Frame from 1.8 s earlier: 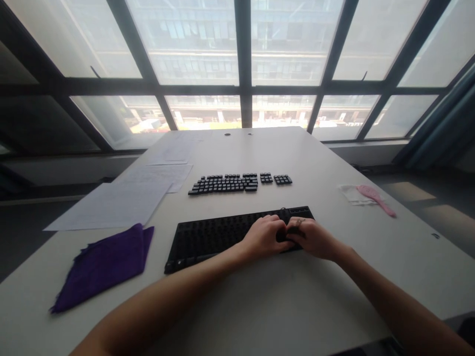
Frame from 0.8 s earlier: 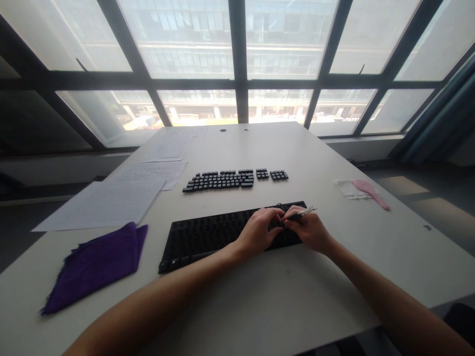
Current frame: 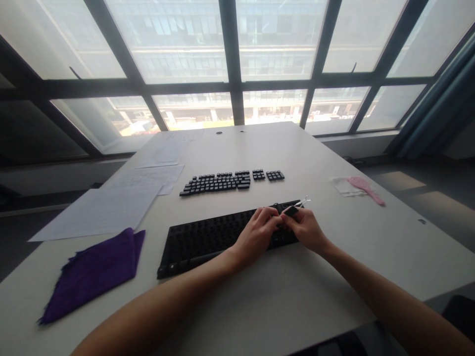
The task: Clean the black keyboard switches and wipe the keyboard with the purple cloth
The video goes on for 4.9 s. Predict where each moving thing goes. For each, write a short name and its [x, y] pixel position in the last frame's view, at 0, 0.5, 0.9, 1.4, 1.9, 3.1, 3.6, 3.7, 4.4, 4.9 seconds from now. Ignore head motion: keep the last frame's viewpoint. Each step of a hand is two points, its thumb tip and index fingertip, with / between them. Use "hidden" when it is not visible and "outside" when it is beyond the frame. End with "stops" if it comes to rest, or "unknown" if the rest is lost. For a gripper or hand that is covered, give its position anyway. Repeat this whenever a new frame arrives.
wire keycap puller: [292, 210] [294, 206] [300, 202] [306, 198] [311, 194] [299, 199] [301, 200] [300, 201] [301, 220] [307, 207]
black keycap: [281, 218] [283, 219] [263, 182] stops
left hand: [276, 226]/[283, 224] [282, 233]/[288, 232] [262, 188]/[263, 186] [261, 185]/[263, 183] [261, 185]/[261, 180] [260, 186]/[262, 176] [280, 202]/[284, 203] [286, 217]/[292, 219] [295, 236]/[293, 231] [296, 229]/[296, 223]
right hand: [280, 215]/[282, 222] [283, 212]/[285, 223] [294, 201]/[287, 215] [300, 197]/[291, 211] [304, 193]/[298, 205] [295, 204]/[295, 209] [296, 207]/[296, 210] [296, 208]/[296, 211] [297, 224]/[294, 228] [299, 212]/[299, 216]

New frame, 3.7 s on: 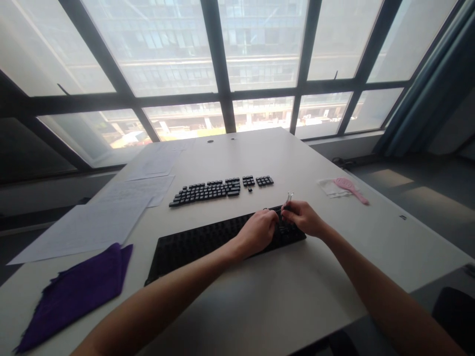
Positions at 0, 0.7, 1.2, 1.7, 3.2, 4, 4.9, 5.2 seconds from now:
wire keycap puller: [286, 206] [287, 224] [292, 211] [294, 207] [293, 209] [293, 210] [296, 205] [296, 203]
black keycap: hidden hidden [284, 224] [285, 221] [261, 187] stops
left hand: [273, 222]/[279, 224] [282, 240]/[281, 235] [283, 233]/[284, 228] [282, 234]/[284, 229] [282, 225]/[289, 225] [290, 233]/[290, 229] [284, 226]/[290, 224] [287, 230]/[293, 225]
right hand: [281, 213]/[283, 216] [283, 229]/[281, 233] [284, 217]/[286, 221] [286, 211]/[289, 214] [289, 216]/[289, 219] [287, 215]/[291, 222] [289, 210]/[292, 215] [290, 208]/[291, 212]

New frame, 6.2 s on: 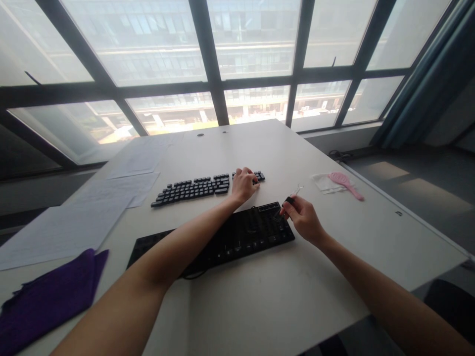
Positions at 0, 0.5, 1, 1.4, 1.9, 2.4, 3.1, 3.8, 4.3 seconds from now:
wire keycap puller: [291, 199] [289, 200] [293, 199] [284, 207] [281, 218] [287, 205] [288, 202] [293, 199] [300, 195]
black keycap: hidden hidden hidden hidden hidden [282, 221] [279, 215] [280, 215] [265, 183]
left hand: [259, 184]/[257, 182] [253, 185]/[249, 178] [253, 187]/[252, 180] [273, 222]/[278, 222] [289, 239]/[282, 229] [284, 228]/[284, 224] [277, 225]/[281, 218] [275, 215]/[277, 210] [266, 188]/[267, 188]
right hand: [283, 202]/[285, 208] [282, 205]/[284, 210] [286, 204]/[288, 209] [281, 215]/[282, 219] [282, 222]/[280, 228] [280, 211]/[284, 217] [281, 206]/[284, 210] [286, 202]/[288, 207] [294, 197]/[293, 202]

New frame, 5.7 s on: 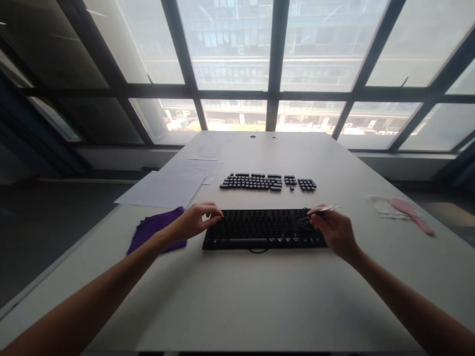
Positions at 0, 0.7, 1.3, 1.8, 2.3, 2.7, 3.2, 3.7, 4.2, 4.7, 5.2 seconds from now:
wire keycap puller: [315, 212] [206, 220] [200, 225] [204, 243] [211, 230] [221, 218] [221, 220] [217, 220] [223, 214] [222, 216] [223, 212]
black keycap: hidden hidden hidden hidden hidden [209, 230] [206, 226] [207, 230] [206, 201] [220, 189] [220, 190]
left hand: [220, 217]/[223, 219] [201, 226]/[208, 225] [208, 240]/[208, 234] [207, 240]/[211, 233] [207, 258]/[210, 246] [210, 237]/[213, 229] [207, 234]/[215, 217] [210, 237]/[215, 230] [209, 204]/[209, 201] [221, 192]/[219, 188] [220, 192]/[218, 187]
right hand: [312, 216]/[310, 215] [202, 228]/[204, 233] [197, 234]/[197, 240] [200, 250]/[198, 256] [209, 240]/[206, 244] [215, 223]/[213, 227] [215, 224]/[210, 227] [212, 227]/[209, 232] [215, 222]/[214, 227] [215, 223]/[216, 230] [218, 219]/[218, 219]

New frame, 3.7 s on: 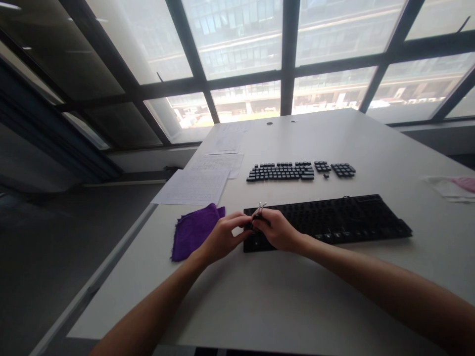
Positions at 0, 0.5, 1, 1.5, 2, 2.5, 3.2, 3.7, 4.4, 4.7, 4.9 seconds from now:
wire keycap puller: [258, 214] [262, 207] [261, 209] [262, 205] [251, 213] [253, 228] [261, 222] [266, 216] [271, 206] [270, 206] [273, 203]
black keycap: [249, 224] [239, 194] [247, 181] stops
black keycap: hidden hidden hidden hidden hidden hidden hidden [257, 225] [260, 220] [259, 221] [254, 213]
left hand: [251, 231]/[255, 224] [242, 198]/[241, 194] [249, 184]/[246, 180] [249, 183]/[245, 179] [253, 224]/[257, 226] [253, 223]/[259, 223] [262, 249]/[261, 242] [259, 231]/[259, 224] [257, 231]/[261, 218] [257, 228]/[262, 225] [253, 218]/[253, 213]
right hand: [253, 221]/[251, 227] [256, 216]/[255, 221] [256, 217]/[258, 224] [258, 212]/[257, 213] [252, 225]/[254, 229] [255, 240]/[255, 243] [261, 230]/[260, 235] [262, 222]/[259, 226] [265, 210]/[265, 216] [263, 210]/[263, 213] [266, 206]/[265, 211]

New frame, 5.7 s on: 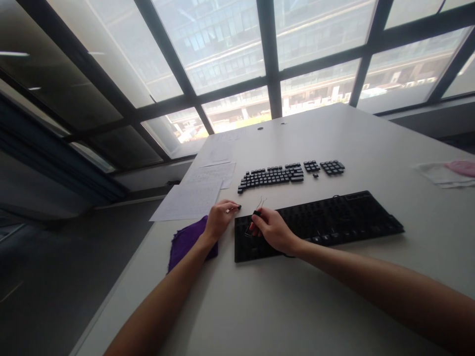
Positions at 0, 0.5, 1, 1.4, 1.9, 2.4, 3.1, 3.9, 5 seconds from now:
wire keycap puller: [257, 213] [256, 212] [256, 213] [256, 213] [256, 214] [260, 209] [248, 230] [251, 228] [256, 217]
black keycap: [239, 207] [246, 191] stops
left hand: [237, 208]/[240, 207] [246, 193]/[248, 192] [245, 191]/[247, 190] [243, 189]/[244, 185] [240, 193]/[236, 188] [240, 191]/[236, 184] [247, 234]/[251, 234] [252, 251]/[256, 244] [253, 239]/[251, 227]
right hand: [252, 216]/[253, 223] [251, 217]/[253, 224] [252, 217]/[253, 225] [251, 218]/[252, 225] [251, 218]/[253, 225] [254, 212]/[256, 219] [250, 238]/[251, 245] [252, 240]/[254, 247] [254, 225]/[253, 230]

